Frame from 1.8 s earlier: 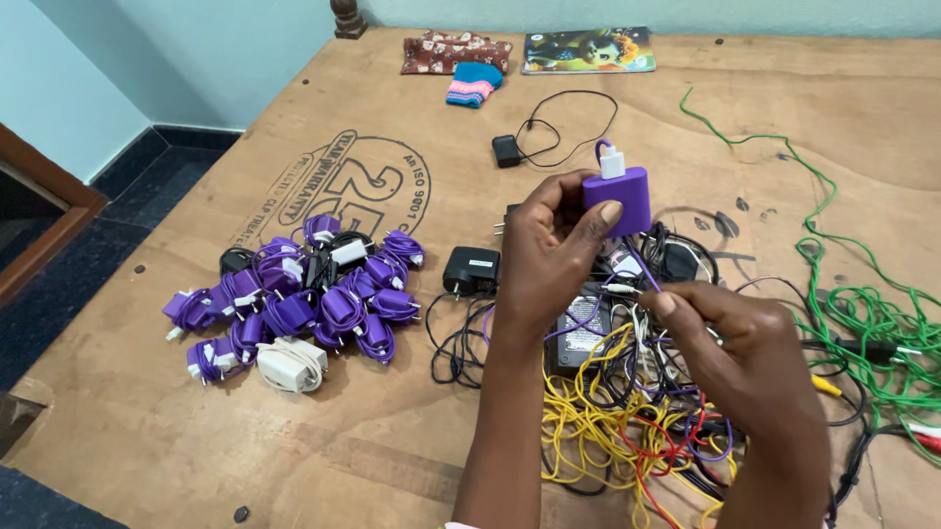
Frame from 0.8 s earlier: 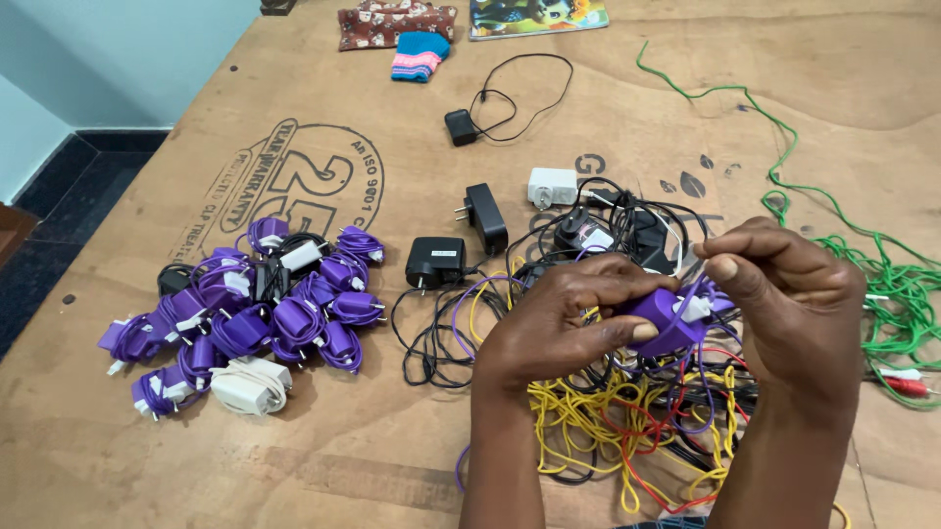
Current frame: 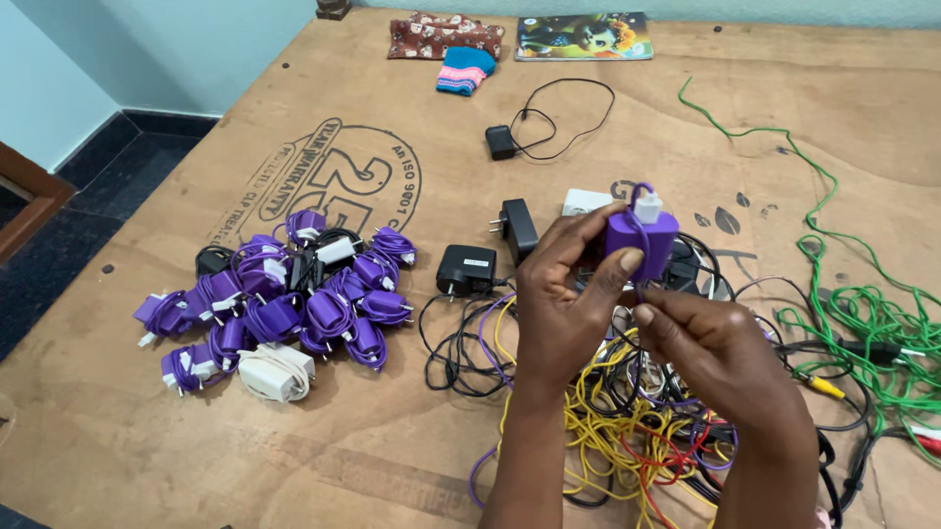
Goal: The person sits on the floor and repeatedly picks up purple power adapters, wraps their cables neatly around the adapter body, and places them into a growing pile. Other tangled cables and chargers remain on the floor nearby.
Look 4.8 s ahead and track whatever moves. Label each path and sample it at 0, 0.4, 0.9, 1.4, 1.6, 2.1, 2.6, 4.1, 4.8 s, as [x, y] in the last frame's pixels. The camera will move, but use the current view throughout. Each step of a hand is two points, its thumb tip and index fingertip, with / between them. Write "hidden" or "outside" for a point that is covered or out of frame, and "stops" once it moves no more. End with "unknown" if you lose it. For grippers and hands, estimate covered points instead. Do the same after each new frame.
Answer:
purple charger with purple cable: [641, 242] [651, 239] [676, 255] [697, 325] [714, 327] [658, 246] [662, 240] [677, 263] [663, 239]
left hand: [639, 250]/[622, 204] [652, 245]/[634, 200] [678, 264]/[660, 214] [678, 343]/[691, 295] [689, 341]/[704, 293] [650, 260]/[637, 207] [664, 247]/[642, 204] [661, 274]/[656, 225] [661, 245]/[642, 203]
right hand: [646, 319]/[628, 313] [681, 343]/[681, 320] [709, 328]/[705, 304] [744, 317]/[754, 301] [761, 307]/[759, 294] [640, 317]/[635, 311] [684, 335]/[684, 318] [676, 303]/[669, 310] [674, 325]/[670, 331]

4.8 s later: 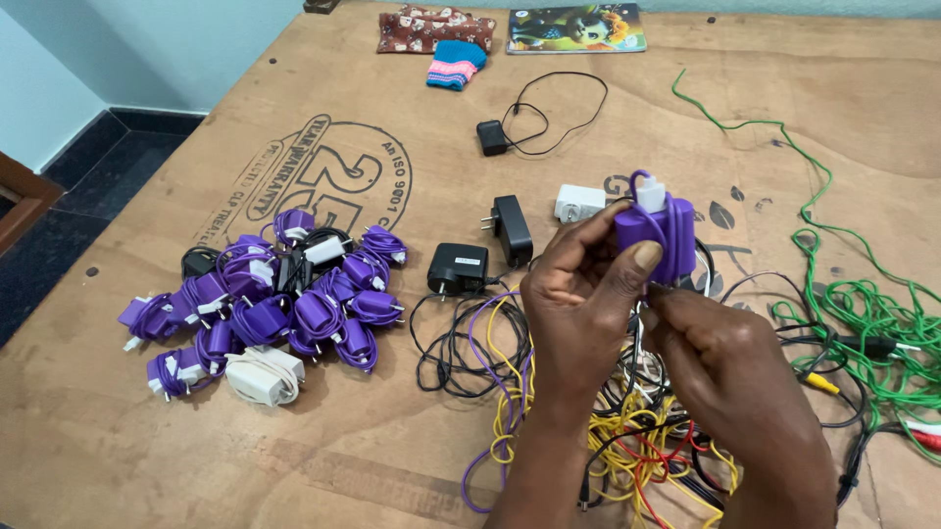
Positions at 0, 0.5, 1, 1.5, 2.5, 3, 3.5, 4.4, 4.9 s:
purple charger with purple cable: [654, 241] [658, 259] [696, 337] [703, 321] [646, 240] [699, 312] [706, 371] [639, 240] [655, 237]
left hand: [651, 248]/[632, 205] [659, 271]/[648, 220] [678, 356]/[703, 305] [680, 331]/[696, 284] [644, 245]/[630, 206] [686, 328]/[702, 271] [690, 387]/[714, 343] [631, 243]/[622, 201] [659, 241]/[634, 201]
right hand: [666, 328]/[661, 334] [723, 331]/[721, 309] [754, 324]/[758, 295] [732, 303]/[714, 294] [696, 356]/[696, 339] [742, 337]/[755, 307] [765, 337]/[767, 316] [646, 329]/[641, 316] [661, 341]/[684, 352]

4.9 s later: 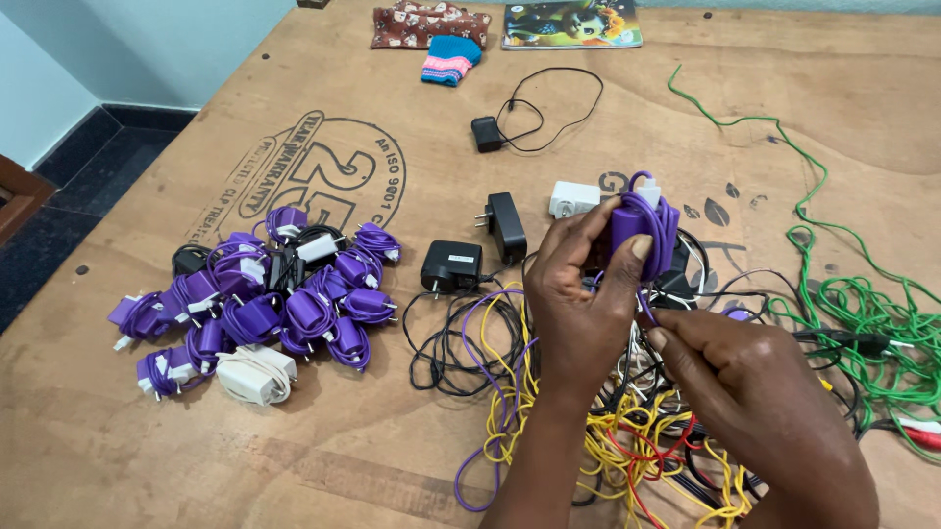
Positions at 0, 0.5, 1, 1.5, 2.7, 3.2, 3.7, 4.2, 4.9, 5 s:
purple charger with purple cable: [643, 235] [678, 281] [694, 308] [690, 294] [669, 247] [672, 235] [631, 221] [658, 227] [660, 222] [651, 215]
left hand: [645, 239]/[621, 198] [678, 291]/[672, 240] [682, 323]/[695, 272] [700, 336]/[690, 255] [651, 266]/[652, 235] [638, 257]/[637, 229] [612, 245]/[598, 195] [637, 276]/[635, 232] [650, 276]/[641, 225] [645, 267]/[630, 218]
right hand: [649, 339]/[672, 350] [735, 326]/[743, 313] [719, 318]/[749, 306] [732, 297]/[761, 253] [689, 276]/[708, 214] [747, 256]/[757, 228] [656, 300]/[654, 275] [677, 293]/[690, 267] [677, 289]/[690, 263] [666, 289]/[680, 267]

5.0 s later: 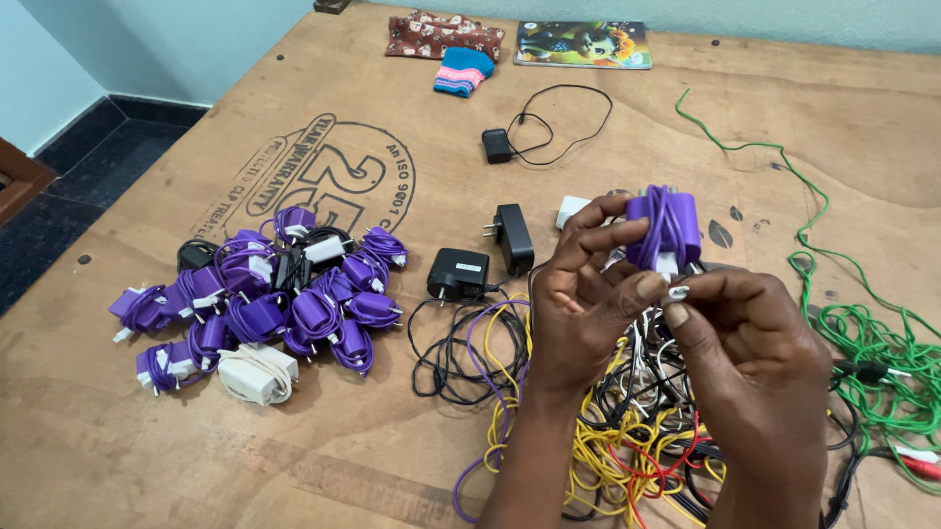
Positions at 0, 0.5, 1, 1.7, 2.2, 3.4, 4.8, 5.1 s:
purple charger with purple cable: [663, 231] [647, 219] [635, 230] [647, 240] [656, 256] [650, 262] [613, 283] [614, 287]
left hand: [656, 282]/[642, 233] [648, 265]/[633, 230] [636, 261]/[590, 197] [640, 267]/[598, 205] [636, 275]/[623, 221] [632, 301]/[633, 247] [644, 343]/[649, 283] [647, 347]/[647, 290]
right hand: [674, 305]/[688, 283] [660, 302]/[675, 282] [665, 300]/[701, 277] [673, 310]/[706, 266] [698, 310]/[725, 260] [669, 314]/[698, 271] [663, 323]/[685, 305] [668, 327]/[698, 301]

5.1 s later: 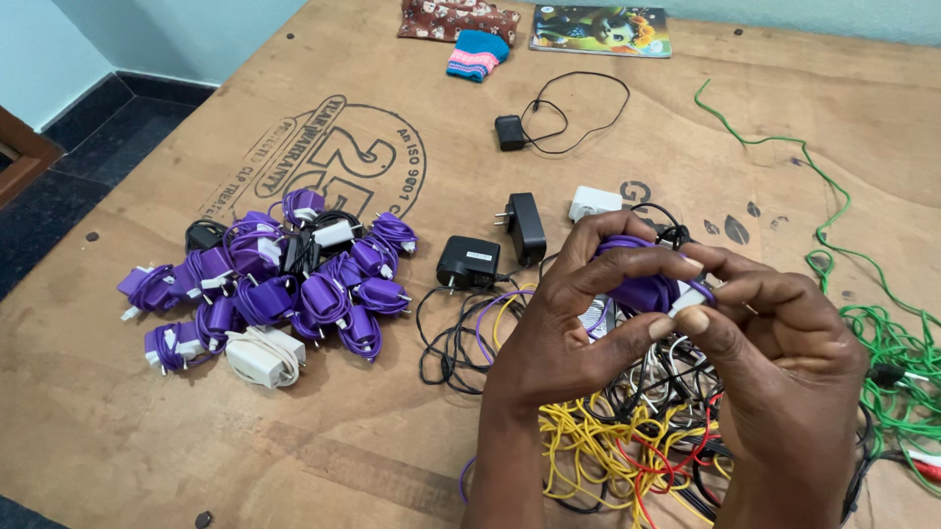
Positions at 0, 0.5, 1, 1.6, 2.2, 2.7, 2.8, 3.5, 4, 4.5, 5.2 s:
purple charger with purple cable: [640, 276] [639, 280] [639, 286] [647, 289] [650, 278] [660, 272] [658, 268] [647, 248] [586, 234] [414, 221] hidden
left hand: [673, 339]/[676, 280] [669, 343]/[669, 298] [682, 322]/[676, 285] [688, 315]/[681, 279] [687, 300]/[680, 255] [661, 290]/[663, 220] [663, 285]/[660, 218] [645, 272]/[600, 223] [591, 262]/[549, 187] [416, 245]/[369, 186] [317, 199]/[309, 190]
right hand: [693, 320]/[726, 294] [686, 326]/[707, 318] [695, 311]/[713, 291] [702, 299]/[715, 278] [704, 301]/[722, 270] [718, 283]/[725, 241] [713, 280]/[713, 239] [678, 267]/[703, 246] [616, 258]/[622, 228] [444, 226]/[442, 227] [339, 229]/[345, 216]

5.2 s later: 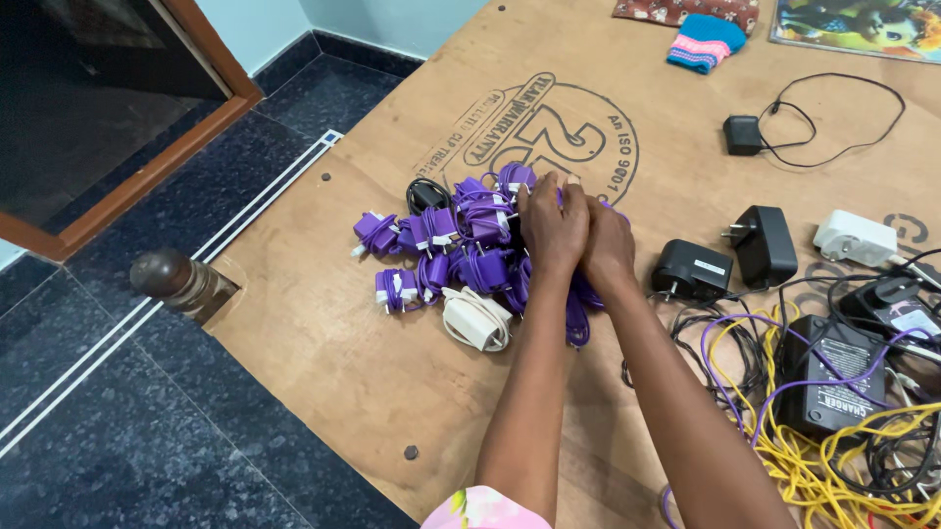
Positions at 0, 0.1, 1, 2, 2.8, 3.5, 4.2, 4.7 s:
left hand: [572, 184]/[556, 173] [577, 185]/[556, 173] outside outside outside outside outside outside
right hand: [573, 215]/[576, 203] [575, 214]/[579, 204] [922, 301]/[903, 295] outside outside outside outside outside

